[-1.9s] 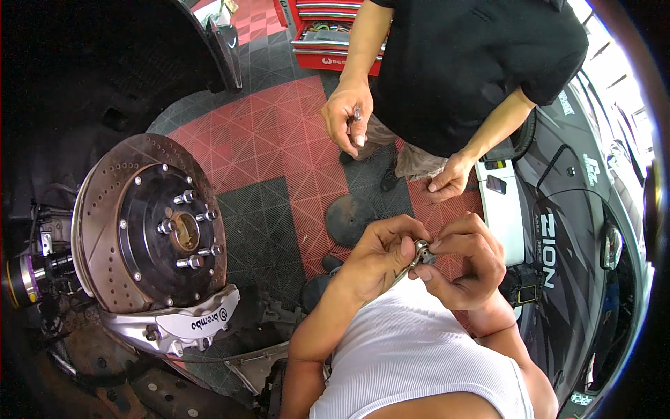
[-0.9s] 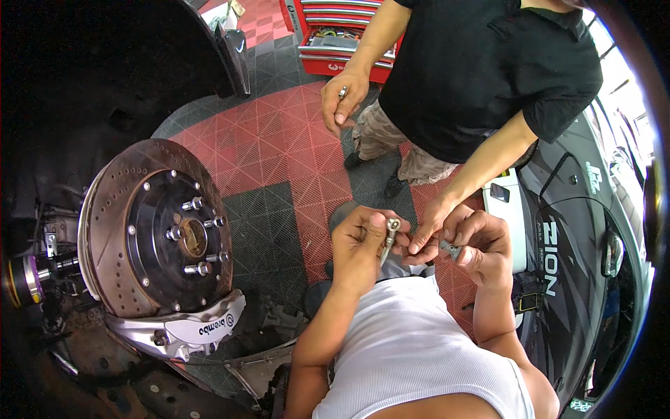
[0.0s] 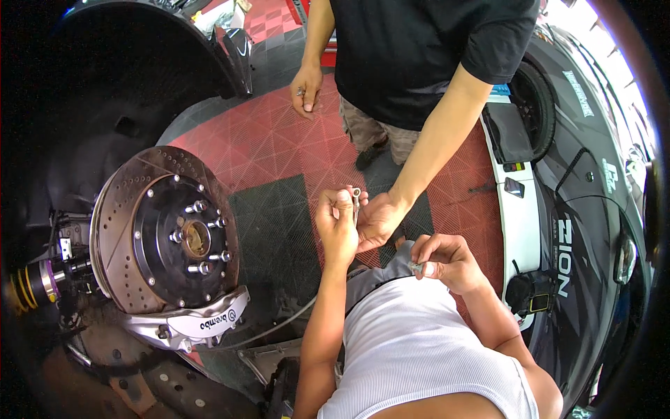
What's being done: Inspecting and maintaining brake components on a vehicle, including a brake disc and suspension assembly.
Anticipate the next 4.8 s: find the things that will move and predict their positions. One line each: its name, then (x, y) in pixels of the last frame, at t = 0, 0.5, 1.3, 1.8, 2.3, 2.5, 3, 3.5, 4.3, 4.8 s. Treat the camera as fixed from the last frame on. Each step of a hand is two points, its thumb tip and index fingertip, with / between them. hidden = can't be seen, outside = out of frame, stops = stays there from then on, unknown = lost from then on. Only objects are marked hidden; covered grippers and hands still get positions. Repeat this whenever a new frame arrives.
braided steel brake hose: (306, 308) outside stops
small metal banjo bolt: (416, 268) (386, 271) (346, 270) (350, 255) (344, 249) (344, 250) (341, 255) (339, 257) (340, 265) (337, 265)
left hand: (343, 192)/(349, 196) (351, 253)/(354, 252) (341, 270)/(341, 261) (341, 259)/(338, 249) (339, 260)/(335, 247) (336, 263)/(333, 253) (336, 271)/(333, 258) (333, 271)/(329, 257) (332, 276)/(329, 264) (335, 282)/(322, 271)
right hand: (426, 270)/(422, 262) (395, 279)/(392, 267) (355, 277)/(351, 272) (357, 259)/(352, 250) (350, 245)/(343, 243) (349, 243)/(342, 243) (346, 247)/(337, 250) (342, 252)/(337, 251) (342, 261)/(336, 257) (340, 258)/(334, 252)

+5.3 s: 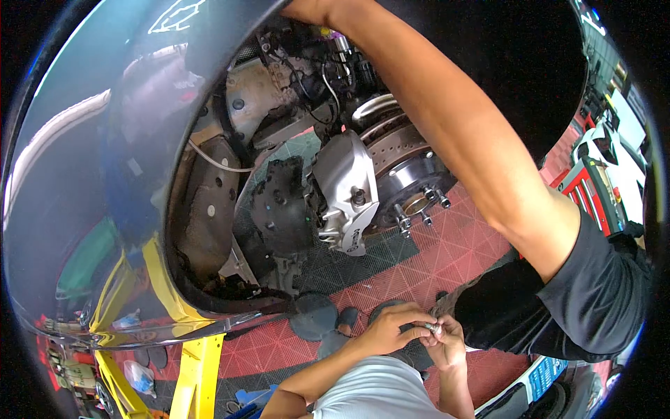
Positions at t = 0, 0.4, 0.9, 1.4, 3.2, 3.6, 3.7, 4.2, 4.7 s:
small metal banjo bolt: (434, 329) (437, 330) (428, 331) (433, 350) (368, 363) hidden hidden hidden hidden
left hand: (426, 333)/(433, 319) (431, 333)/(435, 320) (429, 335)/(431, 324) (430, 351)/(437, 340) (372, 369)/(376, 361) (319, 362)/(320, 362) (306, 372)/(309, 372) (359, 314)/(356, 319) (359, 273)/(359, 276)
right hand: (439, 329)/(440, 323) (441, 331)/(442, 323) (437, 335)/(434, 327) (435, 348)/(434, 344) (417, 375)/(415, 371) (450, 233)/(451, 236) (423, 144)/(428, 153) (314, 41)/(313, 41) (313, 39)/(314, 42)

